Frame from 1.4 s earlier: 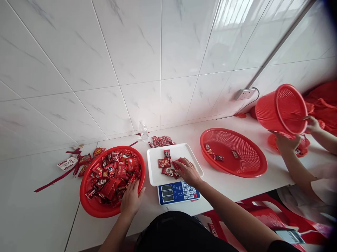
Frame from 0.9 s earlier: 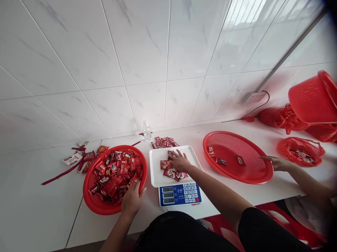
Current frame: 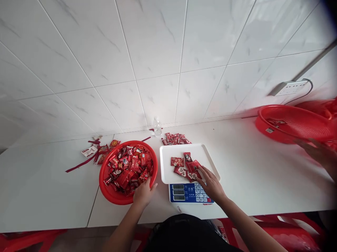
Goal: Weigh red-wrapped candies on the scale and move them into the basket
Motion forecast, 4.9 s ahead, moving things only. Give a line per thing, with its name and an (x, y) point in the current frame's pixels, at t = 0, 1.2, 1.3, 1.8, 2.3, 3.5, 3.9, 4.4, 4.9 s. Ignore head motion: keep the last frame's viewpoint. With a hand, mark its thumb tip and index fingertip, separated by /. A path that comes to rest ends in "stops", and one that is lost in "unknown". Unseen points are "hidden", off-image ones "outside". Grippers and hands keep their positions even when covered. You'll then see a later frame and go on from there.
plain red candy packet: (193, 166) (200, 167) (208, 163) (230, 153) (253, 143) stops
red candy with white print: (193, 175) (193, 175) (193, 175) (193, 175) (194, 178) (250, 161) hidden hidden hidden
small dark red candy: (187, 157) (187, 157) (187, 157) (187, 157) (187, 157) (187, 157) (191, 158) (207, 159) (266, 169)
right hand: (197, 177)/(197, 166) (201, 167)/(205, 165) (208, 164)/(213, 163) (223, 163)/(224, 158) (197, 177)/(192, 175) (197, 160)/(196, 152) (193, 166)/(189, 160) (207, 162)/(205, 163) (196, 158)/(195, 153)

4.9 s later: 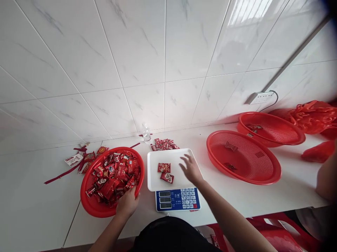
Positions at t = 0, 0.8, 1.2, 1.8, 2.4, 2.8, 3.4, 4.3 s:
red gold-patterned candy packet: (164, 167) (224, 149) (245, 169) stops
dark red candy with white emblem: (167, 178) (167, 178) (164, 181) (225, 153) (225, 147) stops
left hand: (137, 193)/(136, 187) (137, 193)/(137, 190) (138, 193)/(137, 189) (141, 192)/(138, 188) (136, 187)/(132, 176) (138, 179)/(132, 178) unknown
right hand: (182, 163)/(181, 158) (220, 153)/(229, 149) (167, 183)/(162, 178) (221, 158)/(230, 151) (178, 186)/(176, 178) stops

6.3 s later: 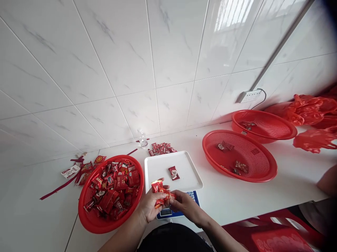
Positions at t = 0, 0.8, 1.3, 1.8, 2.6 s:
small orange-red candy: hidden (174, 185) (163, 176) stops
small orange-red candy: (170, 196) (179, 186) (181, 180) (182, 176) (182, 176)
small orange-red candy: hidden (155, 200) (153, 201) (161, 199) (173, 180)
large red gold-edged candy packet: (157, 186) (150, 189) (148, 191) (159, 196) (162, 197)
left hand: (166, 195)/(161, 179) (157, 194)/(158, 185) (156, 199)/(156, 187) (168, 204)/(165, 190) (169, 202)/(166, 199)
right hand: (169, 199)/(167, 201) (175, 188)/(175, 181) (181, 184)/(181, 175) (165, 201)/(165, 202) (168, 199)/(167, 200)

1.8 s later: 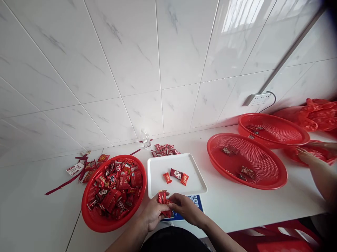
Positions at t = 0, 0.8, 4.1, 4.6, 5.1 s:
small orange-red candy: (164, 201) (177, 184) stops
large red gold-edged candy packet: (162, 198) (165, 199) (177, 167) stops
left hand: (171, 207)/(168, 192) (172, 205)/(169, 202) unknown
right hand: (168, 204)/(168, 205) (171, 201)/(170, 202) (176, 207)/(165, 195) (179, 207)/(170, 196) (179, 207)/(172, 198)

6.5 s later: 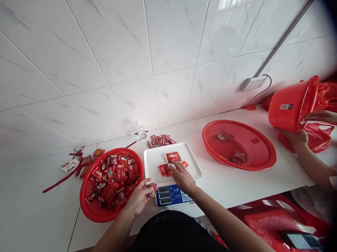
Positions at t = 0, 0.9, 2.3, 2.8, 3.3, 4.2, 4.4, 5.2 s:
small red and white candy: (152, 189) (138, 187) hidden hidden hidden hidden hidden hidden
dark red candy with gold emblem: hidden hidden hidden (132, 183) (123, 189) (151, 204) (146, 193) (154, 192)
red and white candy packets: hidden hidden hidden hidden hidden (168, 188) (172, 179) (148, 188)
left hand: (153, 188)/(151, 179) (140, 184)/(141, 180) (136, 179)/(136, 178) (132, 179)/(131, 179) (124, 181)/(123, 180) (152, 197)/(152, 196) (146, 187)/(145, 187) (152, 184)/(153, 186)
right hand: (173, 174)/(168, 167) (174, 167)/(173, 159) (177, 180)/(173, 177) (174, 189)/(170, 183) (175, 191)/(170, 185) (172, 185)/(175, 192) (178, 177)/(180, 182) (167, 181)/(165, 181)

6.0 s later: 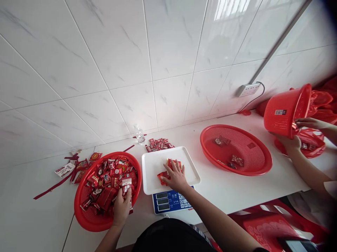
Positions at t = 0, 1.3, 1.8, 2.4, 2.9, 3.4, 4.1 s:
small orange-red candy: (162, 178) (167, 181) (167, 181) (170, 180) (171, 180) hidden hidden
small orange-red candy: (183, 174) (183, 174) (183, 174) (183, 174) (183, 174) (175, 161) (174, 161)
large red gold-edged candy packet: (173, 165) (167, 166) (167, 166) (167, 166) (167, 166) (164, 166) (164, 169)
right hand: (162, 177)/(164, 165) (177, 180)/(173, 173) (179, 181)/(172, 174) (176, 186)/(173, 181) (182, 177)/(180, 171) (161, 178)/(162, 165) (163, 178)/(163, 164)

